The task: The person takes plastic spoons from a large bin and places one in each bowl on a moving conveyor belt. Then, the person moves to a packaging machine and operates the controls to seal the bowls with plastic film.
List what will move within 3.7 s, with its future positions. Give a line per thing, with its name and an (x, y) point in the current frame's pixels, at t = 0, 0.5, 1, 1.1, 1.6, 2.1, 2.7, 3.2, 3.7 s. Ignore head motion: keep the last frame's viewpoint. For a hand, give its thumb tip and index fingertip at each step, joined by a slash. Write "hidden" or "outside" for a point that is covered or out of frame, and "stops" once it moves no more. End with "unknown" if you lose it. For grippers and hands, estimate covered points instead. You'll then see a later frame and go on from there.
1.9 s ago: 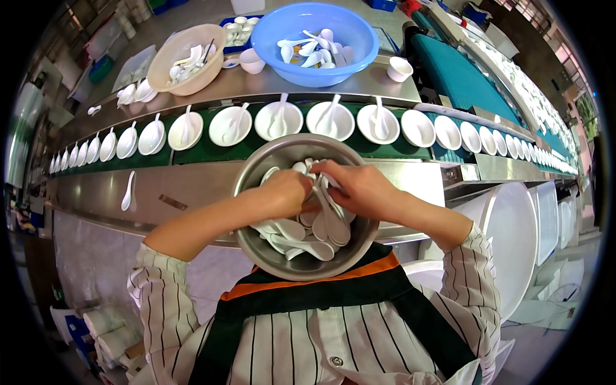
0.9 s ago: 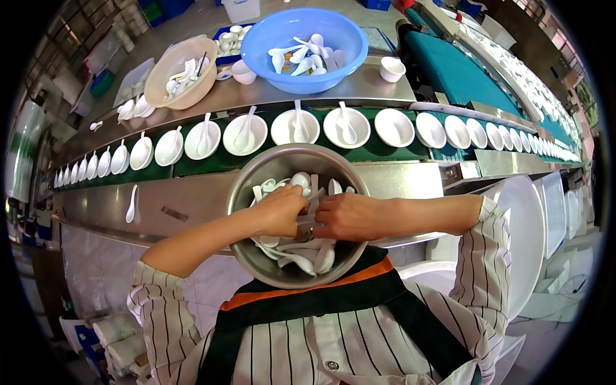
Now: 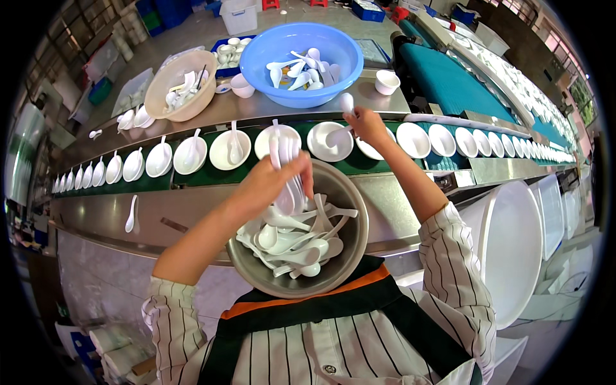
bunch of white plastic spoons: (288, 173) (270, 125) (255, 121) (268, 122) (350, 119) (391, 111) hidden hidden hidden
bunch of white plastic spoons: hidden hidden hidden hidden hidden hidden (302, 210) (285, 196) (251, 196)
left hand: (305, 160)/(307, 179) (278, 140)/(279, 135) (266, 125)/(260, 128) (281, 105)/(284, 119) (330, 111)/(325, 122) (323, 202)/(321, 194) (292, 227)/(294, 215) (294, 169)/(296, 166) (275, 167)/(266, 175)
right hand: (340, 117)/(350, 124) (348, 123)/(352, 121) (347, 120)/(349, 100) (329, 116)/(331, 97) (350, 124)/(355, 117) (387, 117)/(390, 119) (406, 123)/(411, 116) (293, 198)/(295, 168) (371, 129)/(390, 126)

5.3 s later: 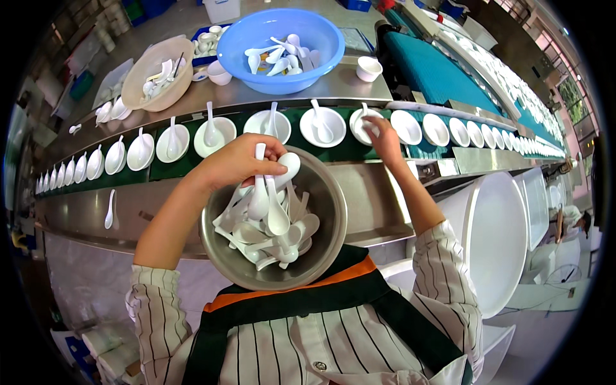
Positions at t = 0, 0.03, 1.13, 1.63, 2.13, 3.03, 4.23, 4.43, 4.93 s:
bunch of white plastic spoons: (269, 188) (272, 185) (339, 102) (387, 103) hidden hidden hidden hidden hidden
bunch of white plastic spoons: hidden hidden hidden (272, 195) (280, 200) (344, 105) (284, 151) (263, 134) (307, 129)
left hand: (287, 171)/(286, 163) (289, 170)/(289, 162) (309, 101)/(298, 94) (267, 227)/(256, 195) (268, 214)/(273, 193) (265, 204)/(268, 193) (283, 141)/(277, 142) (270, 116)/(269, 125) (300, 114)/(307, 127)
right hand: (364, 128)/(366, 117) (356, 132)/(360, 117) (336, 116)/(342, 111) (381, 106)/(386, 108) (292, 216)/(271, 170) (345, 119)/(345, 111) (297, 158)/(293, 131) (322, 133)/(323, 123) (338, 120)/(335, 104)

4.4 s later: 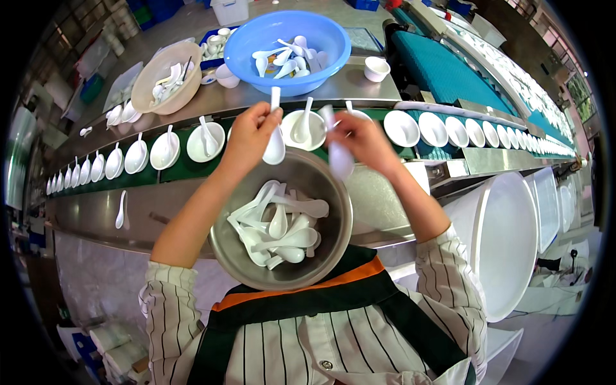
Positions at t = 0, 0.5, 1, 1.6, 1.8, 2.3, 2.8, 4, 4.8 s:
bunch of white plastic spoons: (274, 133) (319, 128) (375, 116) hidden hidden hidden hidden hidden hidden
bunch of white plastic spoons: hidden hidden (271, 195) (266, 188) (271, 174) (310, 153) (367, 106) hidden hidden
bunch of white plastic spoons: hidden hidden hidden hidden hidden hidden (293, 209) (305, 147) (393, 100)
left hand: (282, 115)/(280, 124) (312, 113)/(319, 126) (269, 216)/(263, 196) (262, 207)/(263, 203) (272, 191)/(265, 194) (305, 167)/(299, 169) (286, 211)/(295, 202) (312, 118)/(313, 137) (266, 242)/(264, 218)
right hand: (334, 133)/(335, 122) (349, 120)/(346, 104) (372, 120)/(373, 106) (314, 192)/(310, 181) (356, 117)/(360, 114) (336, 137)/(326, 150) (371, 118)/(372, 114) (364, 111)/(371, 101) (386, 107)/(388, 111)

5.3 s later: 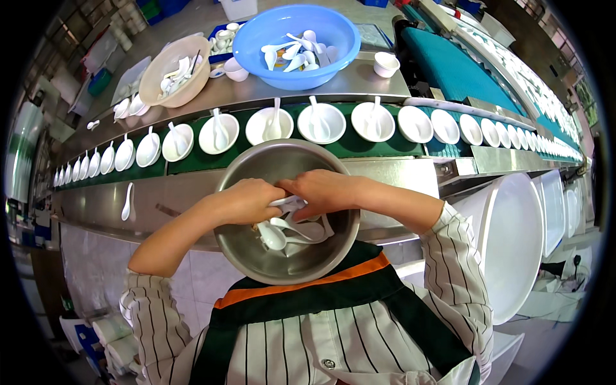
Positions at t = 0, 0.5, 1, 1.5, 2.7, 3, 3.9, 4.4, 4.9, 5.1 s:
bunch of white plastic spoons: (289, 204) (368, 113) (393, 91) (402, 107) hidden hidden hidden hidden hidden hidden
bunch of white plastic spoons: hidden hidden hidden hidden hidden hidden (297, 196) (325, 218) (378, 106) (387, 119)
left hand: (275, 215)/(274, 206) (272, 203)/(267, 197) (269, 213)/(283, 204) (263, 212)/(267, 206) (286, 207)/(314, 210) (279, 198)/(302, 193) (300, 235)/(299, 228) (304, 232)/(302, 224) (318, 87)/(315, 90) (311, 107)/(305, 105)
right hand: (299, 215)/(284, 189) (361, 103)/(368, 105) (378, 90)/(392, 91) (397, 102)/(406, 99) (401, 111)/(414, 105) (381, 111)/(386, 97) (312, 190)/(306, 187) (330, 233)/(326, 221) (372, 105)/(372, 108) (377, 113)/(379, 116)

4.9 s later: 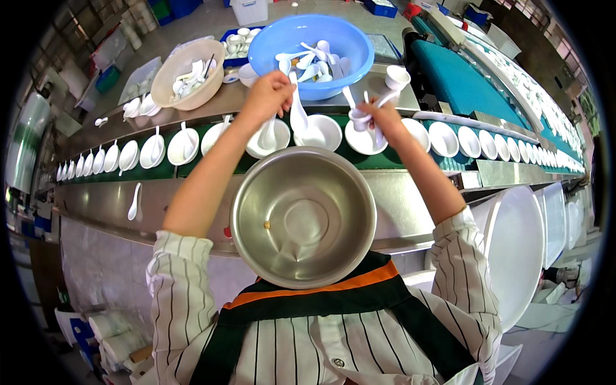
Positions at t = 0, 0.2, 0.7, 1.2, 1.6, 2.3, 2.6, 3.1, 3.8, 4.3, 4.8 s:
stainless steel bowl: (303, 218) (303, 218) (303, 218) (303, 218) (303, 218) (414, 306) (368, 363) (378, 355) (352, 350) (369, 324) (359, 293)
large white plastic bin: (508, 258) (508, 258) (508, 258) (508, 258) (508, 258) (508, 258) (439, 317) (418, 317) (382, 313) (345, 281) (357, 298)
bunch of white plastic spoons: (366, 112) (377, 125) (392, 120) (423, 116) hidden hidden hidden hidden hidden hidden hidden
left hand: (297, 90)/(293, 94) (292, 112)/(286, 110) (283, 228)/(288, 220) (299, 197)/(302, 191) (223, 60)/(218, 48) (429, 265)/(431, 241) (417, 247)/(417, 235) (425, 237)/(423, 228) (300, 233)/(298, 228) (252, 211)/(257, 192) (302, 279)/(293, 253)
right hand: (359, 110)/(360, 114) (366, 119)/(368, 122) (389, 123)/(398, 114) (414, 118)/(418, 114) (427, 130)/(428, 120) (414, 341)/(414, 338) (372, 379)/(387, 384) (374, 371)/(391, 377) (340, 364)/(351, 370) (357, 336)/(369, 343) (348, 309)/(348, 307)

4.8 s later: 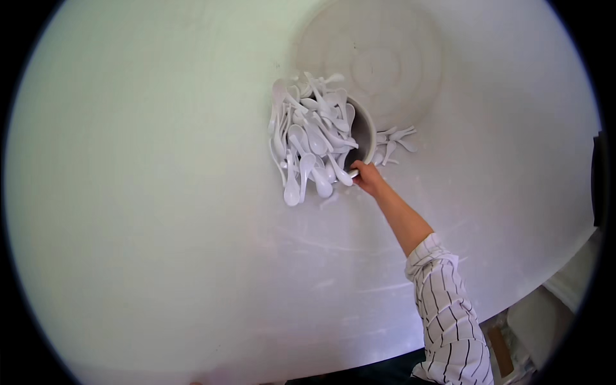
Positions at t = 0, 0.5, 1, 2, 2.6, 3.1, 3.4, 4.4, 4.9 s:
stainless steel bowl: (332, 135) (329, 136) (229, 142) (161, 307) (157, 302) stops
large white plastic bin: (313, 168) (219, 140) hidden hidden hidden hidden hidden hidden hidden
bunch of white plastic spoons: hidden hidden hidden hidden (125, 309) (102, 301) (117, 279) hidden hidden
white plastic spoon: hidden hidden hidden hidden hidden (166, 351) (151, 333) (144, 357) hidden
left hand: (194, 373)/(192, 348) (245, 205)/(224, 200) (184, 154)/(165, 135) (155, 328)/(157, 331) (140, 326)/(139, 330) (154, 349)/(148, 343) (160, 345)/(162, 343) (150, 325)/(141, 319) (128, 348)/(124, 342)
right hand: (350, 165)/(350, 161) (353, 160)/(349, 156) (276, 161)/(274, 149) (149, 294)/(160, 280) (129, 311)/(122, 309) (94, 304)/(96, 300) (108, 283)/(105, 284) (121, 301)/(120, 300) (116, 284)/(113, 286)

